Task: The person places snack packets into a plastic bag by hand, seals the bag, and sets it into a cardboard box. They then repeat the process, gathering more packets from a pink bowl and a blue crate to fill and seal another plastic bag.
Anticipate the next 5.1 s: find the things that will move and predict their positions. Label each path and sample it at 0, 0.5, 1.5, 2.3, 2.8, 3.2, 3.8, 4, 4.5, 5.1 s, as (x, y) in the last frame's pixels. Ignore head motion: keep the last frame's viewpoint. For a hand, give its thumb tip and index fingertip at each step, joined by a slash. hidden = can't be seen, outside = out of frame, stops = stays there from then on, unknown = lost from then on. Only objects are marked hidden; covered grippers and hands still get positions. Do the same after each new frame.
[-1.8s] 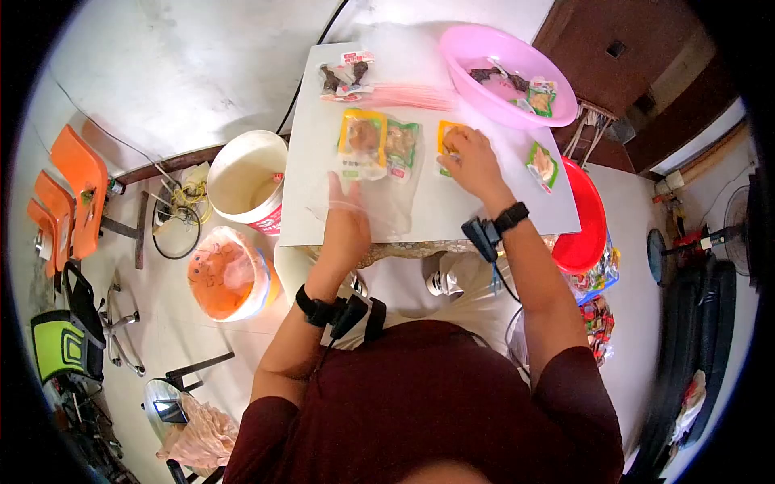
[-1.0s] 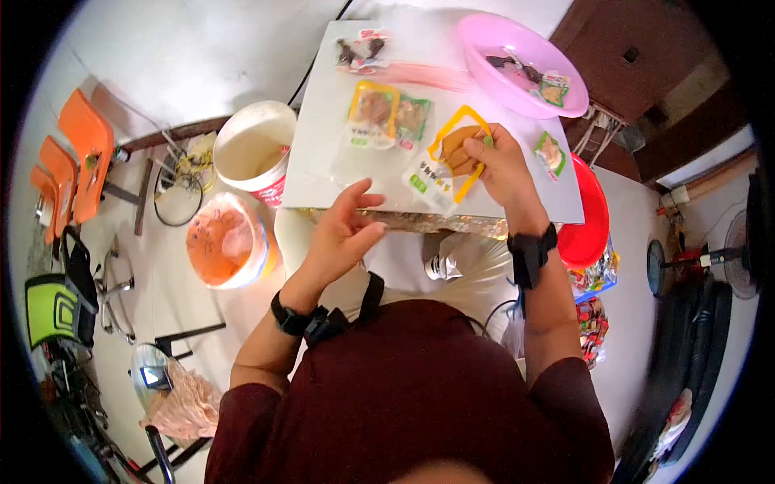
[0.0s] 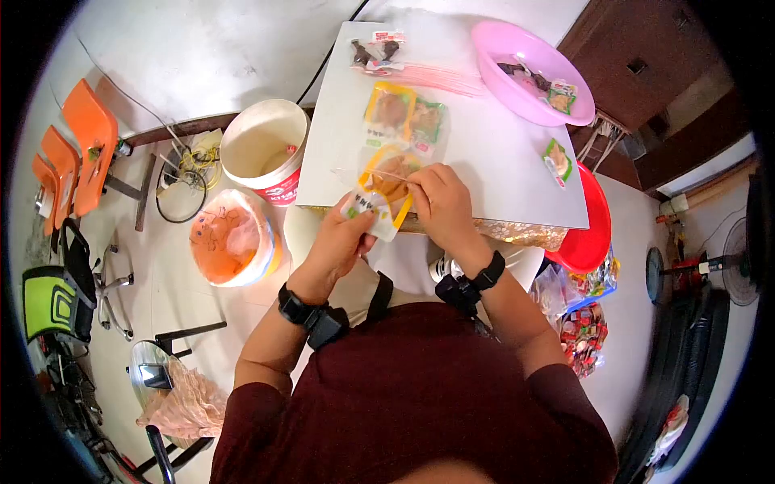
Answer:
yellow snack packet: (385, 190) (415, 128) (434, 129) stops
red snack packet: hidden hidden hidden hidden hidden hidden (575, 288) (585, 293) (627, 257) (399, 217)
left hand: (372, 211)/(376, 197) (418, 152)/(420, 142) (419, 203)/(425, 187) (507, 244)/(517, 237) (550, 264)/(564, 261) (551, 257)/(555, 256) (547, 254)/(553, 252) (542, 259)/(550, 253) (572, 272)/(586, 259) (375, 249)/(382, 239)
right hand: (414, 186)/(416, 181) (421, 182)/(425, 178) (431, 181)/(435, 179) (541, 251)/(543, 251) (577, 308)/(576, 307) (577, 298)/(575, 297) (561, 291)/(559, 294) (582, 297)/(581, 297) (611, 283)/(617, 284) (407, 261)/(408, 254)

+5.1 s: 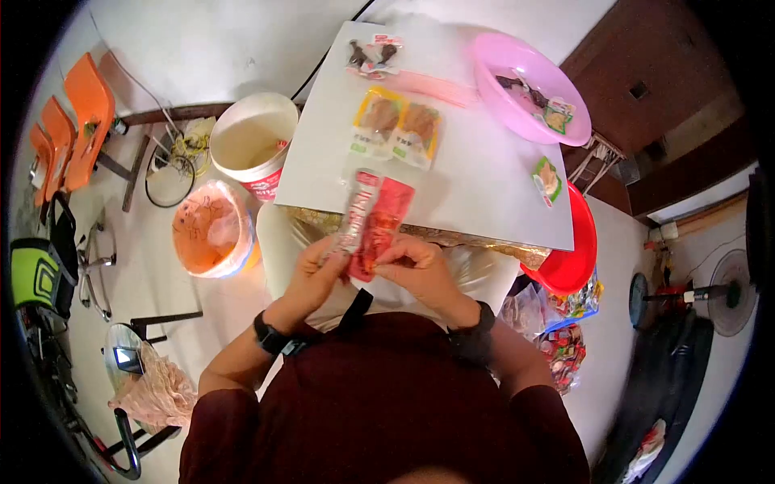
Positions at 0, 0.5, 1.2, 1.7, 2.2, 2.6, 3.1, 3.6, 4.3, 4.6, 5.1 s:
clear zip plastic bag: (390, 148) (392, 145) (395, 131) (389, 142) (390, 136) (419, 97) (420, 106) (422, 121) (424, 129) stops
red snack packet: (373, 225) (340, 243) (399, 118) (393, 120) (393, 120) (399, 115) (408, 107) (416, 120) (413, 138) stops
left hand: (346, 255)/(355, 245) (318, 256)/(328, 256) (389, 131)/(392, 132) (342, 215)/(353, 196) (323, 162)/(326, 156) (354, 69)/(355, 65) (366, 42)/(361, 43) (372, 51)/(377, 44) (366, 73)/(370, 78) (451, 85)/(446, 78) (399, 78)/(396, 77)
right hand: (378, 271)/(380, 263) (392, 201)/(397, 196) (396, 186)/(398, 178) (397, 214)/(396, 203) (428, 194)/(427, 189) (484, 100)/(488, 98) (497, 84)/(510, 90) (502, 103)/(502, 99) (505, 93)/(496, 96) (502, 93)/(489, 92) (509, 98)/(499, 97)

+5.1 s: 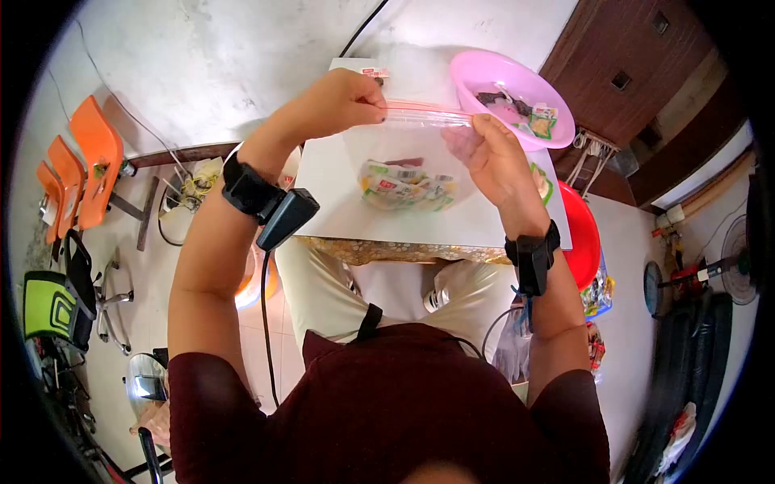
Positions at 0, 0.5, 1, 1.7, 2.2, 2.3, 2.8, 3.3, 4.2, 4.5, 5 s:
clear zip plastic bag: (409, 160) (411, 157) (402, 151) (409, 152) (587, 259) (598, 293) (593, 348) (564, 351) (560, 353) (553, 346) (548, 322)
red snack packet: (403, 163) (406, 158) (397, 148) (406, 152) (593, 249) hidden hidden hidden hidden hidden hidden
left hand: (378, 115)/(377, 114) (356, 106)/(355, 110) (357, 88)/(358, 95) (362, 86)/(363, 92) (508, 134)/(517, 135) (494, 164)/(496, 156) (466, 222)/(470, 211) (463, 221)/(468, 211) (463, 223)/(471, 212) (464, 225)/(471, 211) (470, 230)/(472, 210)
right hand: (477, 117)/(468, 117) (483, 116)/(472, 118) (446, 93)/(456, 70) (475, 126)/(483, 126) (647, 250)/(636, 256) (643, 282)/(634, 289) (608, 355)/(608, 357) (574, 365)/(575, 367) (572, 370)/(571, 371) (563, 369)/(565, 369) (566, 351)/(568, 351)

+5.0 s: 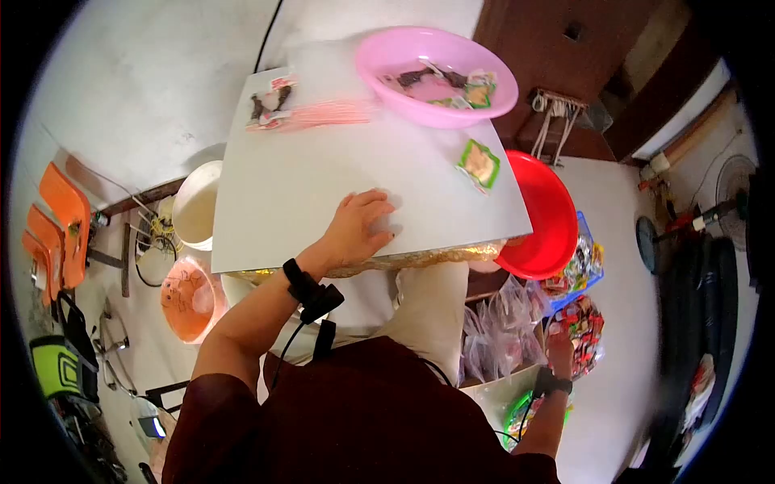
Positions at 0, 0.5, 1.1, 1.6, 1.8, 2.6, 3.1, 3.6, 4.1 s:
clear zip plastic bag: hidden hidden hidden hidden hidden (319, 82) (305, 78) (317, 140) (310, 177)
left hand: (389, 236)/(389, 212) (294, 187)/(279, 160) (292, 185)/(276, 158) (293, 185)/(278, 157) (295, 186)/(280, 157) (292, 185)/(277, 156) (291, 185)/(277, 159) (292, 187)/(274, 159) (306, 221)/(304, 202)
right hand: (552, 338)/(555, 338) (382, 176)/(381, 162) (323, 108)/(327, 106) (323, 101)/(323, 105) (324, 104)/(323, 106) (321, 103)/(324, 102) (325, 95)/(324, 94) (327, 179)/(338, 176) (326, 211)/(333, 206)

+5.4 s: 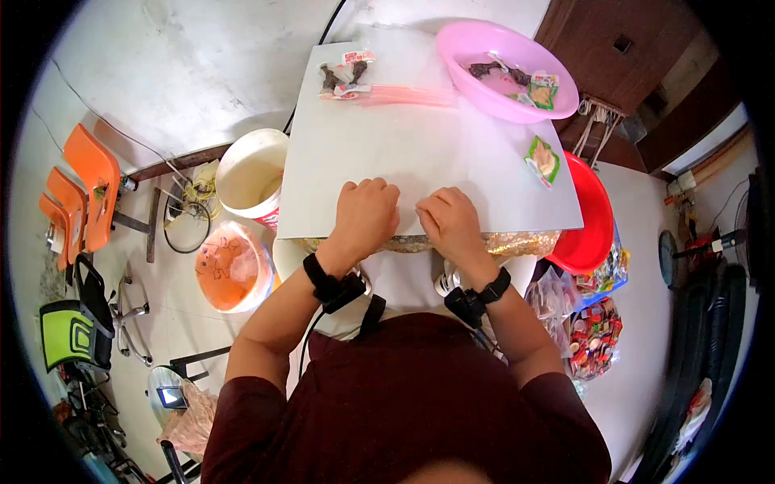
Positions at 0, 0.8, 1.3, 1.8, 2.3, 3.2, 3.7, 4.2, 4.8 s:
clear zip plastic bag: (406, 167) (419, 170) (428, 169) (420, 165) (419, 169) (433, 178) (442, 163) stops
dark drumstick snack packet: (482, 69) (482, 69) (482, 69) (482, 69) (482, 69) (482, 69) (482, 69) (489, 70) (362, 66)
left hand: (392, 208)/(389, 205) (415, 215)/(425, 192) (407, 207)/(415, 198) (421, 205)/(421, 187) (396, 186)/(394, 178) (313, 47)/(314, 30) (476, 26)/(469, 17) (489, 79)/(479, 60) (371, 70)/(350, 36)
right hand: (423, 211)/(424, 209) (436, 204)/(437, 205) (444, 199)/(445, 200) (442, 198)/(444, 192) (448, 206)/(449, 199) (464, 214)/(463, 207) (465, 213)/(468, 210) stops

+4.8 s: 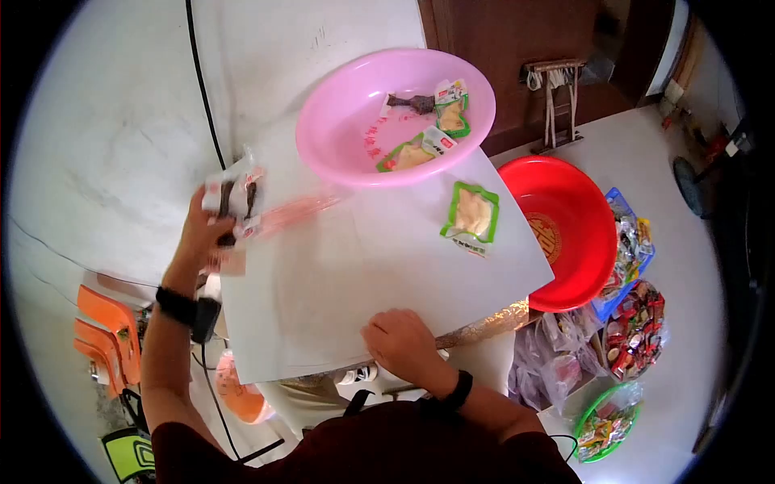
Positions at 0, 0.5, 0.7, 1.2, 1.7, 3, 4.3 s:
clear zip plastic bag: (327, 296) (324, 293) (322, 290) (342, 293) (320, 302) (308, 329) (286, 350)
dark drumstick snack packet: (225, 218) (251, 281) stops
dark drumstick snack packet: (415, 104) (415, 104) (415, 104) (421, 105) (336, 59) (241, 346) (289, 369)
left hand: (232, 220)/(207, 187) (249, 208)/(244, 176) (346, 105)/(348, 79) (414, 120)/(414, 98) (334, 80)/(327, 69) (240, 365)/(235, 354) (283, 387)/(285, 376)
right hand: (374, 342)/(372, 336) (371, 341)/(372, 336) (372, 340)/(373, 337) (376, 343)/(373, 336) (371, 339)/(372, 337) (361, 347)/(361, 345) (322, 385)/(322, 383)

